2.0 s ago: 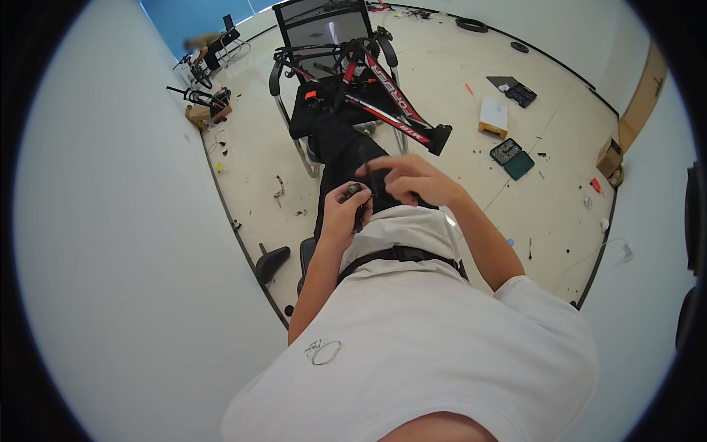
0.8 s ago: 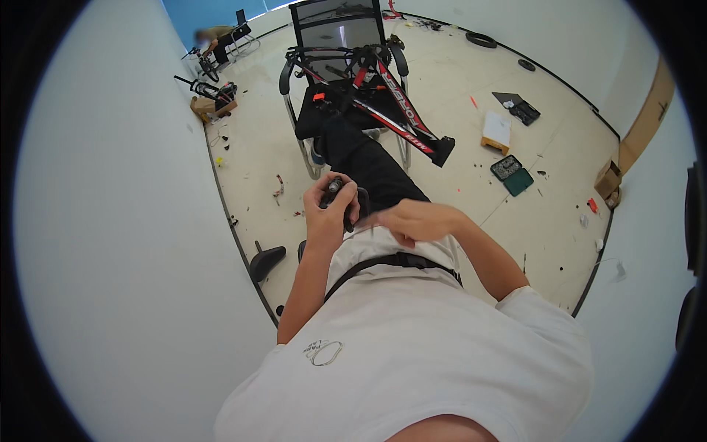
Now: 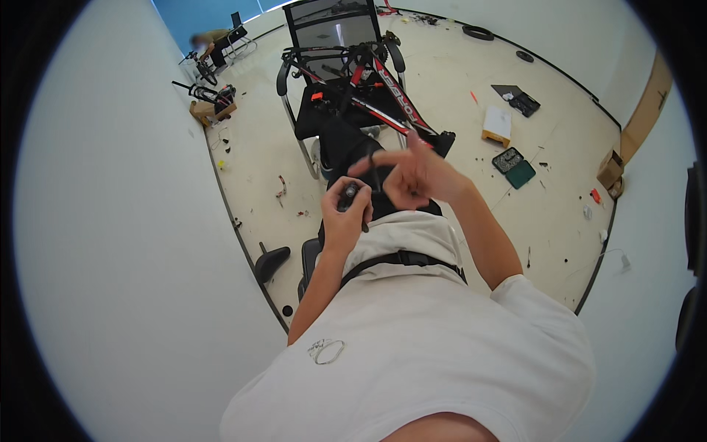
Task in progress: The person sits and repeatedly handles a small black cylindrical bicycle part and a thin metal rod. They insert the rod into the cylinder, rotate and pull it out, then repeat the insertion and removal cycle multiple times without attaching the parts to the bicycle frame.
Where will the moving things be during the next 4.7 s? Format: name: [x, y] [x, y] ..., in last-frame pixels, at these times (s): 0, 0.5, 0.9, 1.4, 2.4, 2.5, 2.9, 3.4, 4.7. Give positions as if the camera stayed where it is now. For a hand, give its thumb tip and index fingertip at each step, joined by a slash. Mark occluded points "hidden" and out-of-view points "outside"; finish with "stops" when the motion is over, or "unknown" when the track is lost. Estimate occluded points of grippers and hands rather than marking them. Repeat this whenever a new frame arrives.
small black bicycle part: [350, 198] [354, 198] [334, 192] [343, 196] [329, 192] [327, 193] [340, 198] [342, 198] [345, 191]
L-shaped metal hex key: [374, 171] [383, 157] [369, 201] [373, 192] [369, 174] [363, 184] [369, 189] hidden hidden
left hand: [368, 187]/[366, 193] [373, 189]/[370, 193] [352, 180]/[350, 183] [361, 184]/[360, 187] [348, 181]/[346, 184] [345, 180]/[344, 183] [358, 187]/[356, 191] [356, 189]/[354, 191] [362, 186]/[360, 187]
right hand: [411, 127]/[358, 174] [420, 105]/[365, 134] [372, 211]/[362, 224] [388, 184]/[362, 213] [382, 171]/[374, 170] [373, 183]/[367, 186] [378, 188]/[343, 186] [370, 211]/[334, 204] [373, 232]/[329, 226]

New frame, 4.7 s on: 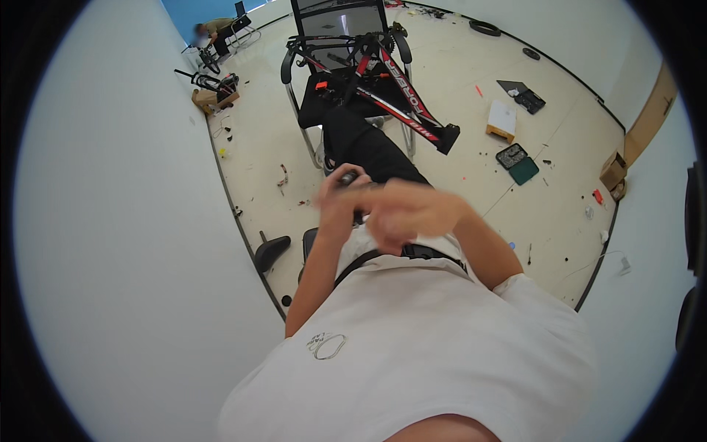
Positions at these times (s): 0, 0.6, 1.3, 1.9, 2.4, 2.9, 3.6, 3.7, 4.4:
small black bicycle part: [348, 182] [344, 187] [346, 182] [346, 185] [361, 191] [352, 203] [351, 189] [354, 190] [364, 189]
L-shaped metal hex key: hidden [374, 214] [369, 185] [379, 201] [384, 173] [376, 158] [384, 154] [389, 155] [398, 167]
left hand: [365, 177]/[363, 178] [364, 182]/[362, 182] [364, 176]/[362, 177] [359, 173]/[361, 172] [376, 181]/[376, 183] [362, 184]/[366, 188] [370, 180]/[368, 184] [374, 182]/[371, 186] [383, 181]/[379, 189]
right hand: [379, 225]/[333, 218] [390, 174]/[380, 173] [361, 229]/[343, 229] [376, 182]/[379, 208] [393, 167]/[372, 175] [378, 191]/[367, 162] [393, 144]/[393, 127] [396, 141]/[392, 131] [389, 155]/[392, 163]

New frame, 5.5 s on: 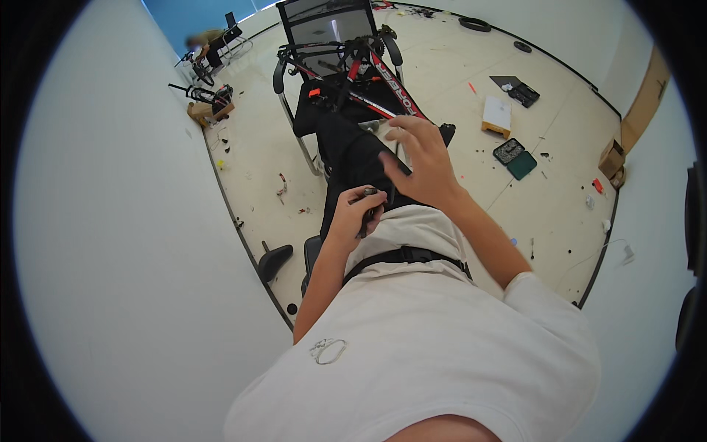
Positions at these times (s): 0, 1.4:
small black bicycle part: [369, 209] [347, 60]
L-shaped metal hex key: [394, 171] [372, 44]
left hand: [379, 195]/[382, 202] [355, 35]/[353, 61]
right hand: [384, 163]/[392, 147] [375, 50]/[393, 25]

